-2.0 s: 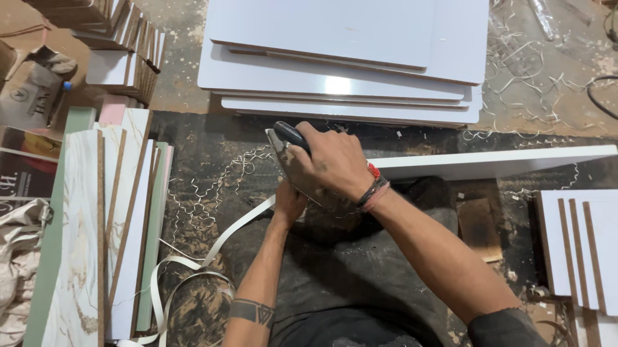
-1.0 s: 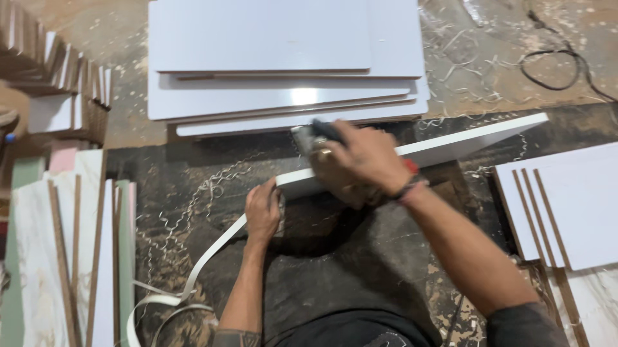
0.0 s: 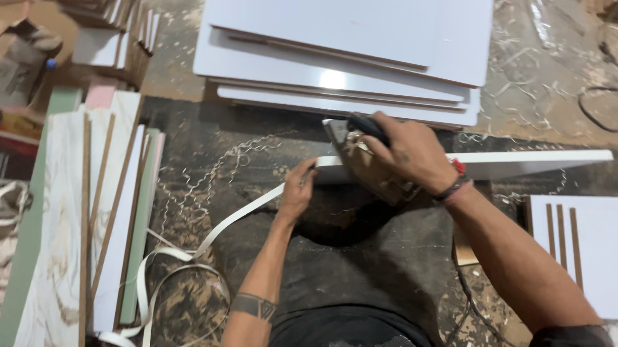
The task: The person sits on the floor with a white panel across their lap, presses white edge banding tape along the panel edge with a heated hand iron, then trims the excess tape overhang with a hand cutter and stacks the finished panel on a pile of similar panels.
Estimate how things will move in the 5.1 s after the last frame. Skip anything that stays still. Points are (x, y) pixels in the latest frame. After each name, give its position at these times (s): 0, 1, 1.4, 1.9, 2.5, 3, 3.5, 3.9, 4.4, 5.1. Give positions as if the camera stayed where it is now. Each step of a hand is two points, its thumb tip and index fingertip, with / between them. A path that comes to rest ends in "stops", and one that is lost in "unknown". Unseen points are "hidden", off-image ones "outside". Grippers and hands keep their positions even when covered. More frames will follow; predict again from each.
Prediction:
metal hand iron with black handle: (372, 162) (293, 163) (290, 169) (328, 165) (503, 151) (307, 166) (385, 162) (549, 172) (469, 233) (478, 230)
white laminated panel: (464, 166) (444, 168) (446, 167) (454, 166) (452, 169) (452, 168) (462, 168) (432, 173) (425, 170) (460, 163)
left hand: (317, 167)/(318, 155) (323, 169)/(314, 155) (320, 171)/(316, 156) (317, 171)/(318, 157) (316, 169)/(317, 158) (312, 172)/(313, 163) (311, 172)/(312, 161) (301, 170)/(302, 159) (294, 175)/(295, 167) (303, 176)/(306, 166)
right hand: (365, 139)/(370, 123) (274, 155)/(282, 146) (277, 156)/(289, 144) (326, 144)/(328, 130) (512, 128)/(527, 122) (301, 158)/(303, 140) (381, 145)/(389, 128) (569, 147)/(575, 148) (476, 216)/(475, 223) (387, 143)/(392, 131)

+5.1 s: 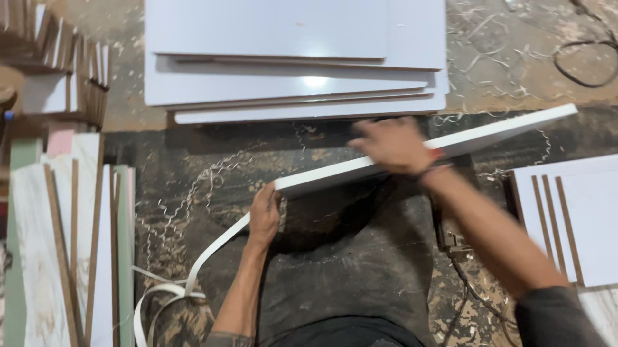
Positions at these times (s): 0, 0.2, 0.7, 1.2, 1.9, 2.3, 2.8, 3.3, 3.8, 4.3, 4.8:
white laminated panel: (430, 151) (420, 156) (421, 154) (422, 158) (413, 158) (419, 155) (416, 152) (382, 119) (432, 130) (436, 133) (480, 129)
white edge banding tape: (214, 247) (212, 250) (210, 253) (209, 254) (216, 247) (214, 245) (204, 248) (253, 93) (332, 90) (381, 79) (302, 91)
left hand: (277, 188)/(279, 177) (282, 190)/(287, 183) (286, 189)/(286, 179) (289, 192)/(290, 185) (282, 189)/(284, 177) (285, 183)/(286, 181) (278, 179)/(268, 156) (229, 97)/(227, 102) (341, 114)/(313, 91) (403, 120)/(409, 44) (515, 79)/(502, 72)
right hand: (353, 143)/(360, 128) (248, 178)/(260, 156) (260, 162)/(274, 151) (265, 175)/(278, 164) (393, 123)/(392, 128) (249, 197)/(238, 152) (345, 161)/(351, 148) (463, 109)/(475, 87) (575, 82)/outside (583, 69)/(591, 67) outside

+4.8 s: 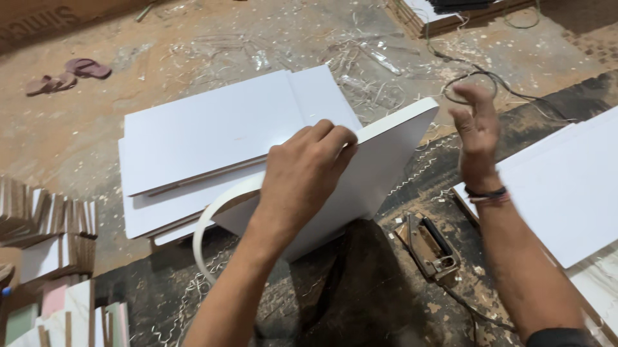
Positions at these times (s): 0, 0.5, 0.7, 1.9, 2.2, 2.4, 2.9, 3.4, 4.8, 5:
metal hand iron with black handle: (428, 247) (424, 245) (423, 241) (436, 101) (429, 99) (468, 81) (485, 92) (400, 117) (376, 117) (285, 147)
white laminated panel: (352, 183) (357, 181) (359, 182) (356, 192) (351, 193) (358, 186) (359, 188) (343, 195) (312, 198) (301, 210)
white edge banding tape: (222, 200) (221, 195) (221, 193) (227, 195) (226, 198) (226, 203) (224, 205) (222, 207) (280, 155) (211, 291)
left hand: (355, 147)/(347, 145) (353, 147)/(347, 145) (357, 144)/(351, 141) (361, 145)/(354, 140) (360, 149)/(346, 146) (363, 151)/(348, 149) (361, 151)/(347, 154) (345, 151)/(331, 152) (271, 169)/(253, 174) (256, 175)/(238, 175)
right hand: (456, 107)/(455, 88) (410, 218)/(420, 219) (412, 217)/(417, 223) (395, 56)/(436, 45) (385, 43)/(418, 38) (463, 3)/(482, 38) (474, 22)/(503, 54) (367, 48)/(404, 29) (358, 40)/(383, 23) (261, 71)/(289, 53)

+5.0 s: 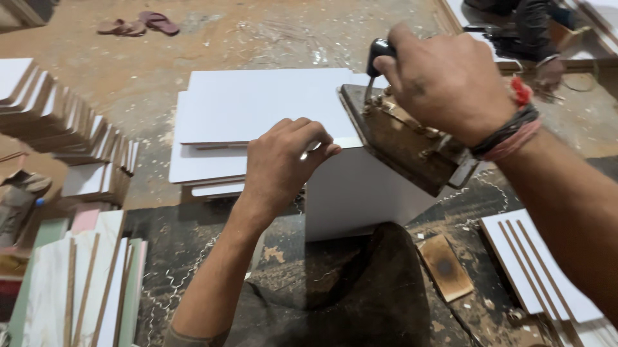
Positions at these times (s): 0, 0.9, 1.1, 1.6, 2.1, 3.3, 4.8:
metal hand iron with black handle: (406, 125) (333, 131) (337, 129) (334, 139) (333, 142) (346, 148) (420, 133)
white edge banding tape: (259, 246) (282, 227) (283, 225) (279, 228) (279, 230) (309, 280) (309, 280)
left hand: (339, 150)/(322, 146) (325, 150)/(323, 139) (327, 149)/(325, 140) (326, 146)/(326, 137) (324, 148)/(325, 138) (335, 158)/(327, 147) (326, 167)/(322, 156)
right hand: (380, 58)/(405, 49) (340, 49)/(367, 37) (348, 50)/(373, 33) (358, 55)/(382, 36) (352, 56)/(375, 37) (349, 65)/(370, 46) (390, 73)/(404, 61)

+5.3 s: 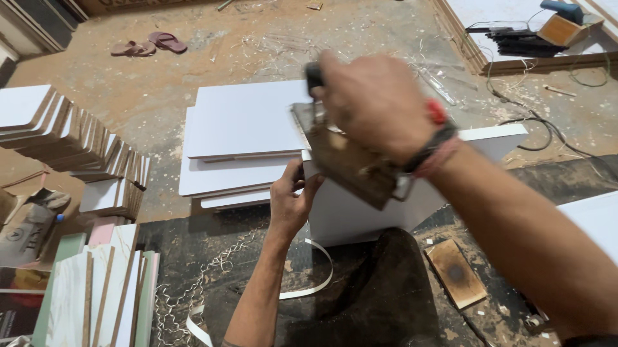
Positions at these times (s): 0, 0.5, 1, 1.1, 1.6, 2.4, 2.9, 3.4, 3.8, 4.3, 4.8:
metal hand iron with black handle: (348, 149) (391, 146) (558, 139) (540, 160) (455, 264) (465, 275) stops
white laminated panel: (396, 198) (369, 200) (385, 194) (386, 193) (382, 189) (376, 188) (409, 182) (397, 196) (420, 191) (386, 204) (339, 303)
left hand: (319, 176)/(313, 166) (319, 182)/(315, 177) (307, 193)/(302, 188) (304, 193)/(297, 185) (303, 174)/(296, 164) (328, 178)/(315, 166) (342, 190)/(327, 172) (349, 186)/(331, 175) (342, 215)/(332, 195) (327, 238)/(320, 228) outside
right hand: (319, 88)/(334, 77) (365, 91)/(377, 83) (577, 88)/(566, 92) (558, 111)/(553, 122) (437, 245)/(442, 224) (448, 116)/(437, 119) (262, 201)/(243, 164) (373, 163)/(347, 117) (218, 305)/(178, 264) (408, 196)/(409, 164) (438, 305)/(458, 293)

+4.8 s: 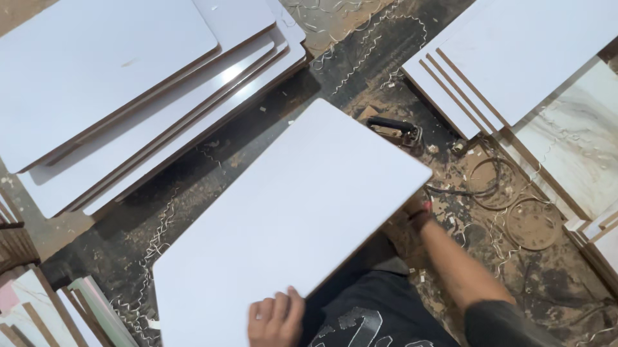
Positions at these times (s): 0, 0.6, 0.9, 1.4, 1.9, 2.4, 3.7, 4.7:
white laminated panel: (280, 227) (278, 227) (281, 228) (277, 234) (278, 234) (277, 231) (277, 245) (280, 245)
flat metal cutter blade: hidden hidden (416, 214) (443, 221) (455, 229) (460, 214) (370, 66) (382, 11)
left hand: (288, 302)/(291, 288) (280, 253)/(270, 231) (249, 174)/(230, 165) (244, 193)/(228, 185) (246, 191)/(229, 181) (242, 192)/(221, 177) (254, 189)/(229, 174) (260, 188)/(234, 173)
right hand: (372, 176)/(387, 154) (346, 205)/(345, 187) (399, 206)/(400, 189) (439, 200)/(439, 185) (433, 203)/(433, 189) (456, 205)/(449, 189) (354, 64)/(345, 66) (347, 70)/(344, 72)

